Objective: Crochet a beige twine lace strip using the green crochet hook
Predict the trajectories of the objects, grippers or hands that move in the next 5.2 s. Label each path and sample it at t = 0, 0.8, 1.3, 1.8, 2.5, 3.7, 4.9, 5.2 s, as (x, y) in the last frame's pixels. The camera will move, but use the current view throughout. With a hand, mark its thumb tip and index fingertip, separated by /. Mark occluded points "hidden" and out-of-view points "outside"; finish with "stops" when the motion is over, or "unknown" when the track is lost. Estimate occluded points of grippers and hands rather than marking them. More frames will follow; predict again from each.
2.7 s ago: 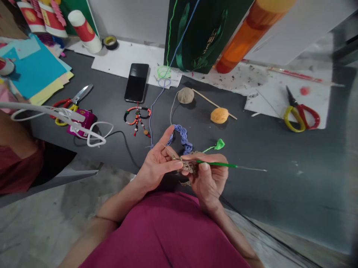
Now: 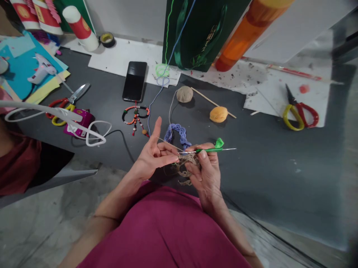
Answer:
green crochet hook: (208, 150) (219, 165) (199, 177) (218, 162) (209, 160) (203, 158) (204, 149) (205, 152)
left hand: (180, 158)/(159, 120) (179, 158)/(158, 117) (179, 156)/(151, 119) (177, 158)/(167, 128) (181, 156)/(156, 120) (182, 161)/(174, 128) (183, 165)/(184, 139) (183, 160)/(180, 133)
right hand: (200, 149)/(197, 150) (197, 163)/(196, 163) (184, 164)/(175, 162) (200, 158)/(199, 158) (190, 158)/(189, 157) (190, 157)/(189, 156) (197, 151)/(191, 153) (192, 151)/(189, 153)

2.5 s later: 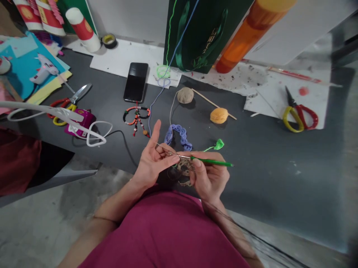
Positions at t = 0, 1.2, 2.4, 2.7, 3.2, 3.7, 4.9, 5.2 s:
green crochet hook: (209, 161) (204, 159) (205, 150) (206, 153) (207, 154) (207, 154) (217, 161) (212, 150)
beige twine lace strip: (183, 169) (184, 163) (187, 170) (187, 162) (184, 164) (184, 164) (189, 165) (188, 166)
left hand: (181, 157)/(156, 121) (183, 161)/(175, 129) (183, 166)/(185, 140) (183, 161)/(180, 134) (183, 156)/(177, 131) (179, 154)/(171, 131) (182, 157)/(178, 132) (183, 159)/(183, 138)
right hand: (191, 159)/(189, 157) (191, 157)/(190, 157) (198, 152)/(191, 153) (192, 152)/(190, 153) (190, 154)/(189, 153) (191, 152)/(189, 151) (200, 158)/(200, 156) (202, 151)/(197, 152)

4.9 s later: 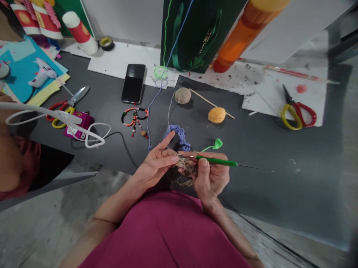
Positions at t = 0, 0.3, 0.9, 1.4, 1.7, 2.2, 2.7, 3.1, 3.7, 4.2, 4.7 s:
green crochet hook: (215, 161) (209, 150) (203, 162) (209, 151) (207, 158) (210, 161) (211, 151) (205, 164) (215, 160) (207, 155) (197, 173)
beige twine lace strip: (187, 165) (186, 166) (184, 165) (184, 171) (184, 166) (185, 167) (185, 172) (183, 167) (186, 170) (185, 171) (180, 167)
left hand: (180, 158)/(176, 133) (181, 160)/(181, 138) (181, 158)/(178, 136) (180, 162)/(183, 142) (182, 158)/(178, 137) (181, 157)/(179, 137) (183, 163)/(186, 146) (182, 157)/(178, 138) (180, 157)/(180, 141) (184, 162)/(184, 142) (181, 156)/(178, 137)
right hand: (198, 158)/(198, 156) (200, 151)/(195, 152) (189, 158)/(185, 156) (200, 152)/(194, 153) (189, 157)/(186, 155) (193, 158)/(190, 155) (202, 152)/(195, 153) (187, 159)/(184, 156) (199, 158)/(197, 156) (194, 154)/(192, 155) (182, 163)/(180, 159)

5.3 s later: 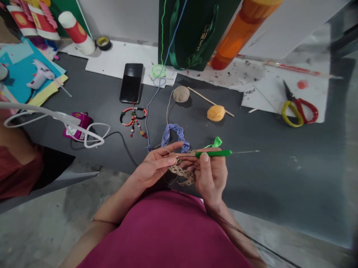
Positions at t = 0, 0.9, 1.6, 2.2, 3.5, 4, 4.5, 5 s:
green crochet hook: (213, 153) (195, 171) (207, 155) (204, 151) (205, 149) (204, 154) (207, 155) (203, 159)
beige twine lace strip: (182, 171) (178, 161) (185, 161) (182, 162) (184, 161) (181, 163) stops
left hand: (179, 160)/(182, 145) (186, 161)/(176, 132) (178, 158)/(174, 136) (173, 152)/(170, 135) (172, 151)/(169, 134) (170, 150)/(166, 133) stops
right hand: (200, 153)/(196, 153) (181, 161)/(180, 157) (196, 153)/(195, 154) (193, 149)/(192, 149) (193, 146)/(191, 151) (188, 151)/(183, 152) (191, 153)/(186, 152) (187, 154)/(179, 154)

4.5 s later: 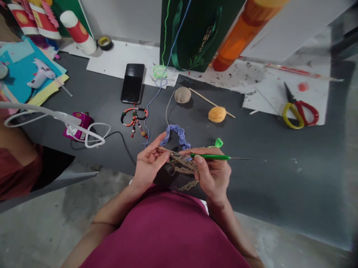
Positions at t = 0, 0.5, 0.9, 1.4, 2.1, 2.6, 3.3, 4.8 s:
green crochet hook: (209, 156) (205, 160) (205, 160) (198, 168) (195, 163) (201, 155) (194, 157) (172, 144)
left hand: (171, 152)/(166, 134) (172, 152)/(166, 132) (175, 153)/(167, 132) (171, 155)/(168, 135) (180, 155)/(162, 126) (177, 154)/(166, 129) (180, 154)/(161, 127) (159, 138)/(153, 122)
right hand: (193, 154)/(187, 153) (188, 156)/(180, 155) (189, 156)/(181, 154) (182, 161)/(173, 159) (184, 156)/(175, 154) (187, 152)/(183, 151) (181, 153)/(178, 153) (182, 156)/(182, 148)

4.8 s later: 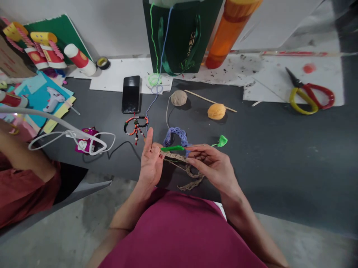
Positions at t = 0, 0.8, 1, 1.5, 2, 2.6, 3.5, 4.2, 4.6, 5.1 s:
green crochet hook: (173, 148) (166, 131) (169, 131) (174, 135) (172, 137) (184, 161) (167, 227) (169, 203) (186, 191) (197, 175)
beige twine lace strip: (185, 162) (203, 147) (192, 167) (192, 172) (190, 174) (171, 174) (200, 172) (190, 182) (173, 180) (180, 171)
blue crocheted strip: (179, 132) (179, 132) (179, 132) (179, 132) (179, 132) (179, 132) (179, 132) (182, 134) (183, 137) (173, 142)
left hand: (159, 144)/(153, 129) (157, 131)/(151, 121) (160, 130)/(152, 119) (162, 133)/(156, 121) (160, 134)/(155, 120) (165, 163)/(165, 133) (162, 203)/(171, 198) (169, 179)/(175, 173) (184, 171)/(190, 160) (191, 160)/(186, 157)
right hand: (184, 158)/(184, 151) (219, 160)/(216, 157) unknown

